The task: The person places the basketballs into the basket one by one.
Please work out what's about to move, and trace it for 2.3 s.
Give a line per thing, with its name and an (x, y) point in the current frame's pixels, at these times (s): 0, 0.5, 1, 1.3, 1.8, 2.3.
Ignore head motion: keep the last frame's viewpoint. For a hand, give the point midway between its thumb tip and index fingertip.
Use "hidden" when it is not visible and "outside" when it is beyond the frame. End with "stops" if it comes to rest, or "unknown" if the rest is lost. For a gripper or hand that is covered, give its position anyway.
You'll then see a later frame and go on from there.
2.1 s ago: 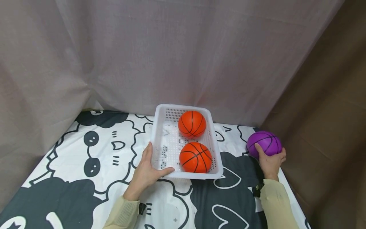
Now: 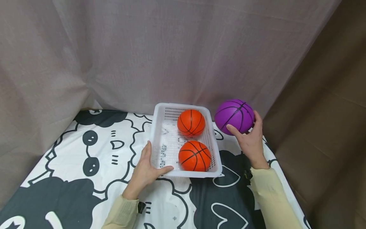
purple basketball: (234, 117) (217, 115) (203, 116) (195, 118) (186, 122) (181, 124)
right hand: (247, 118) (229, 116) (215, 116) (206, 118) (195, 120) (191, 123)

